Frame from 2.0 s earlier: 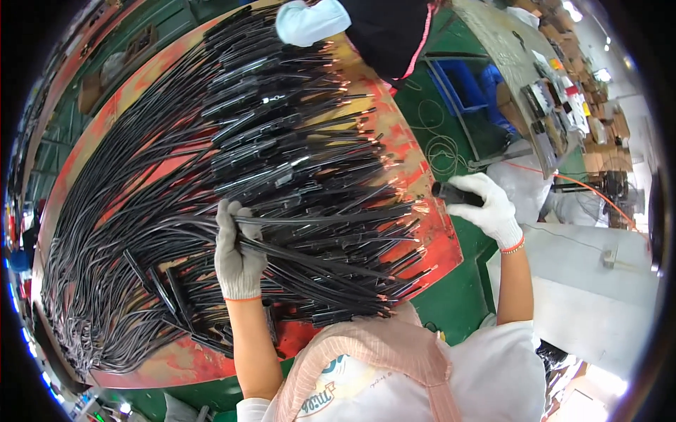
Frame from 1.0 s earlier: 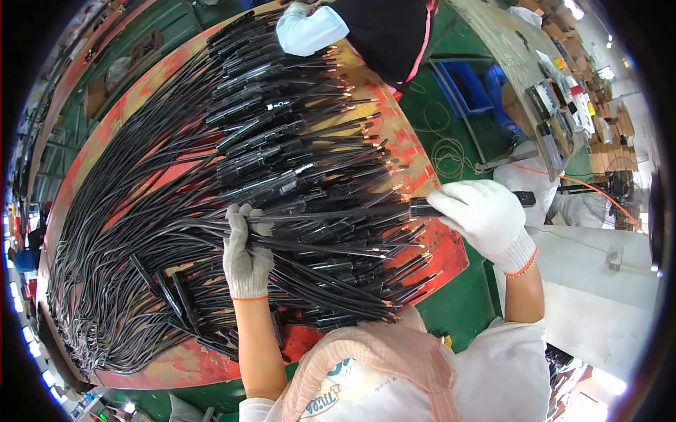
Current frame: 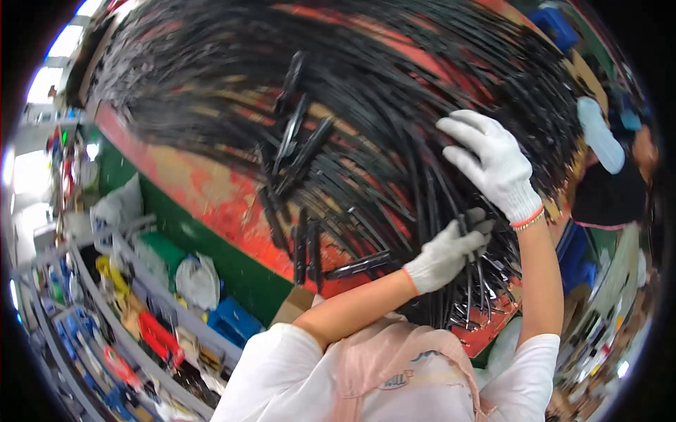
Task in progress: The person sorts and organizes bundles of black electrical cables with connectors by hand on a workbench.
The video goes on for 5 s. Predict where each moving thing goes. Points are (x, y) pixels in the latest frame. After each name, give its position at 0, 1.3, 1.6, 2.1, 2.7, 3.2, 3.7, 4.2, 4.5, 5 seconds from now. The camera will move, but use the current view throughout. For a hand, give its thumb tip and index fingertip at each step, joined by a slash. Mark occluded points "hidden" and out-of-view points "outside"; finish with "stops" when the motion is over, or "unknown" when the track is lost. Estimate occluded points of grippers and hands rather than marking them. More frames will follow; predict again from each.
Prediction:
bundle of black cables: (449, 237) (460, 242) (460, 245) (440, 269) (442, 258) (449, 253) (437, 263) stops
black plastic connector sleeve: (315, 251) (382, 149) (372, 168) (433, 181) (525, 341) (529, 328) (572, 255) (550, 185) (532, 137) (545, 160)
black plastic connector sleeve: (300, 248) (300, 248) (345, 184) (425, 198) (515, 354) (515, 338) (575, 274) (549, 200) (521, 144) (577, 311)
left hand: (484, 230)/(485, 219) (481, 256)/(479, 241) (471, 260)/(478, 249) (471, 254)/(474, 238) (485, 215)/(493, 199) (490, 220)/(503, 206) (537, 166)/(536, 154) (529, 179)/(527, 178) (523, 192)/(516, 188) (524, 185)/(526, 179)
right hand: (453, 151)/(448, 125) (394, 180)/(388, 161) (370, 183)/(376, 174) (438, 207)/(430, 164) (512, 356)/(530, 342) (519, 343)/(535, 325) (557, 282)/(571, 250) (542, 210)/(550, 183) (511, 156)/(517, 131) (567, 318)/(582, 301)

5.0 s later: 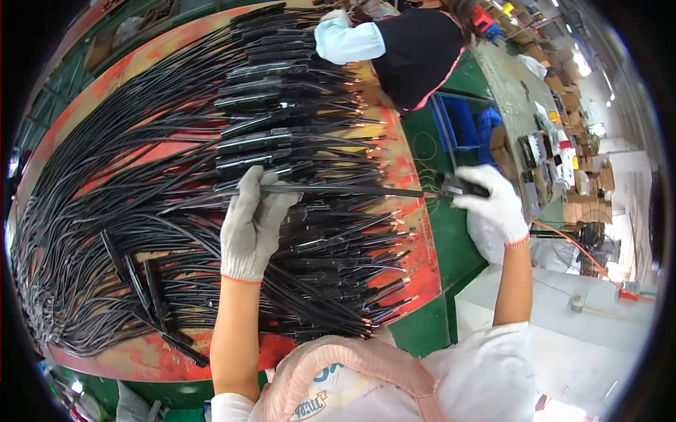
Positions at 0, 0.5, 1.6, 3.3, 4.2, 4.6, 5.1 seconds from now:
bundle of black cables: (296, 290) (296, 290) (269, 278) (321, 252) (288, 270) (313, 278) (314, 289)
black plastic connector sleeve: (463, 188) (454, 201) hidden hidden hidden hidden hidden
black plastic connector sleeve: hidden hidden hidden (251, 334) (282, 256) (445, 269) (413, 305)
black plastic connector sleeve: (155, 289) (155, 289) (155, 289) (155, 289) (244, 209) (457, 277) (434, 314)
left hand: (255, 185)/(265, 170) (246, 183)/(259, 171) (255, 269)/(262, 259) (324, 260)/(330, 244) (305, 278)/(304, 260) (303, 254)/(301, 246) (285, 257)/(282, 245)
right hand: (460, 204)/(461, 173) (461, 217)/(461, 187) (296, 313)/(281, 265) (256, 327)/(240, 321) (247, 235)/(249, 172) (432, 285)/(446, 254) (429, 316)/(427, 298)

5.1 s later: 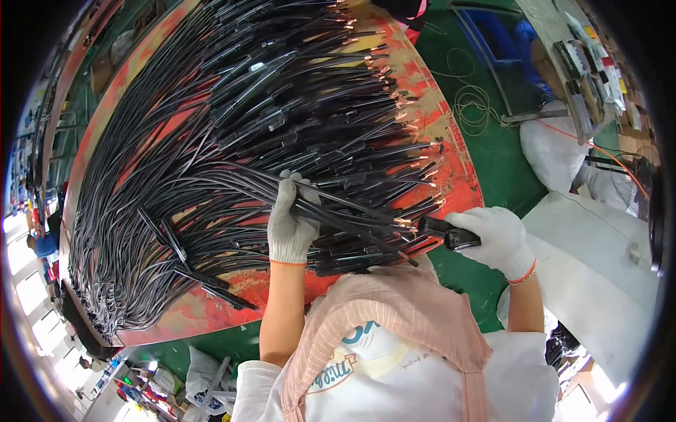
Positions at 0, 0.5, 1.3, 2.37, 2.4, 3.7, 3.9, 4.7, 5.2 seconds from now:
bundle of black cables: (317, 213) (318, 204) (304, 206) (284, 214) (285, 213) (295, 204) (293, 206) (280, 211) (281, 206)
black plastic connector sleeve: (438, 227) (415, 213) (364, 135) (260, 129) (260, 129) (260, 129) (260, 129) hidden hidden
black plastic connector sleeve: (463, 239) (436, 228) (379, 139) (273, 132) (285, 130) (406, 167) (372, 134) (368, 190) (287, 146)
left hand: (285, 184)/(284, 173) (291, 179)/(290, 169) (276, 185)/(287, 174) (263, 193)/(268, 177) (263, 193)/(268, 178) (266, 174)/(266, 162) (272, 178)/(269, 167) (265, 189)/(263, 176) (259, 187)/(267, 173)
right hand: (458, 242)/(453, 219) (436, 232)/(429, 208) (392, 149)/(367, 120) (282, 149)/(277, 115) (294, 145)/(289, 108) (421, 181)/(406, 151) (378, 149)/(355, 127) (353, 189)/(349, 179) (295, 144)/(278, 122)

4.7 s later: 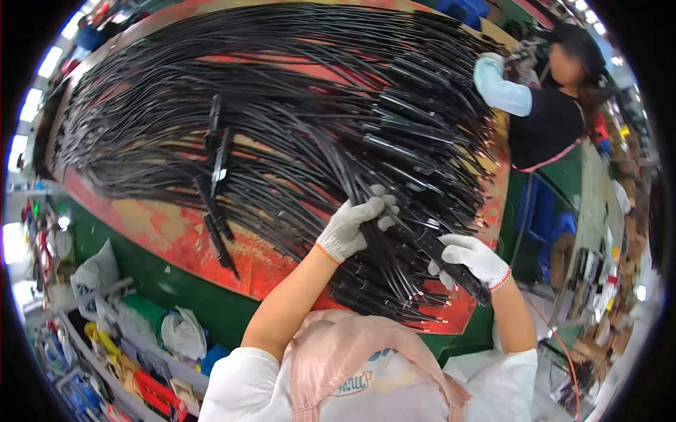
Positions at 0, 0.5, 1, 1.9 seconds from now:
bundle of black cables: (370, 227) (364, 222) (358, 229) (349, 226)
black plastic connector sleeve: (452, 264) (414, 187) hidden hidden
black plastic connector sleeve: (222, 160) (222, 160) (222, 160) (304, 115)
black plastic connector sleeve: (214, 119) (214, 119) (214, 119) (299, 68)
left hand: (377, 202)/(378, 190) (367, 194)/(372, 188) (386, 237)/(397, 232) (363, 239)/(371, 238)
right hand: (445, 256)/(431, 245) (412, 189)/(414, 164) (229, 154)/(240, 132) (277, 107)/(312, 70)

